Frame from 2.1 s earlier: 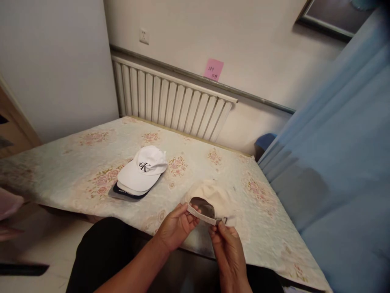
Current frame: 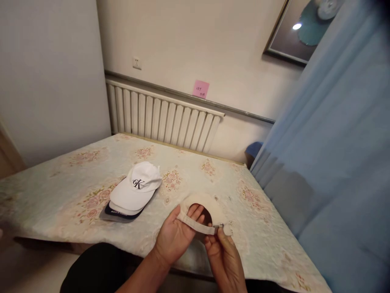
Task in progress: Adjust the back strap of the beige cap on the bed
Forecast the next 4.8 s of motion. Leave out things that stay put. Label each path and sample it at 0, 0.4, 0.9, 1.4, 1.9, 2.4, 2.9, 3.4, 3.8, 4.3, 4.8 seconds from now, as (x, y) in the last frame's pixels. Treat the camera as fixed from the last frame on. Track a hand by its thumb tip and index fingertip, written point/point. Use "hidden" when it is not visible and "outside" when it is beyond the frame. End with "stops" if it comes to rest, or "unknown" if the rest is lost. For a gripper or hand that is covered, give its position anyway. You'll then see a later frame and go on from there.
beige baseball cap: (204, 217) (207, 217) (212, 217) (211, 216) (210, 214) (200, 210) (196, 212) (199, 214) (194, 211) stops
left hand: (182, 206)/(193, 203) (185, 207)/(198, 203) (188, 208)/(200, 204) (189, 207)/(199, 205) (184, 202)/(199, 199) (187, 198)/(197, 194) (189, 201)/(195, 194) (182, 204)/(190, 197) (200, 218)/(204, 217) (203, 208)/(204, 213) (199, 205)/(203, 211)
right hand: (218, 227)/(220, 219) (219, 227)/(218, 222) (226, 226)/(225, 222) (224, 225)/(222, 220) (226, 217)/(225, 215) (218, 226)/(214, 222) (204, 235)/(203, 233) (211, 235)/(209, 235) (214, 235)/(211, 236) (215, 237)/(213, 237) (216, 238)/(213, 237)

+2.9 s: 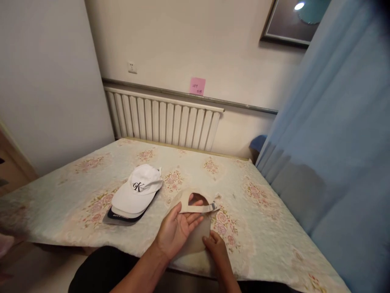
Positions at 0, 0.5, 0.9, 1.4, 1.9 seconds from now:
left hand: (183, 203)/(191, 195) (177, 207)/(186, 199) (194, 221)/(200, 219) (198, 210)/(200, 215) (194, 207)/(199, 213)
right hand: (205, 237)/(204, 234) (212, 236)/(210, 236) (214, 236)/(213, 237) (216, 238)/(214, 238) (216, 239)/(214, 238)

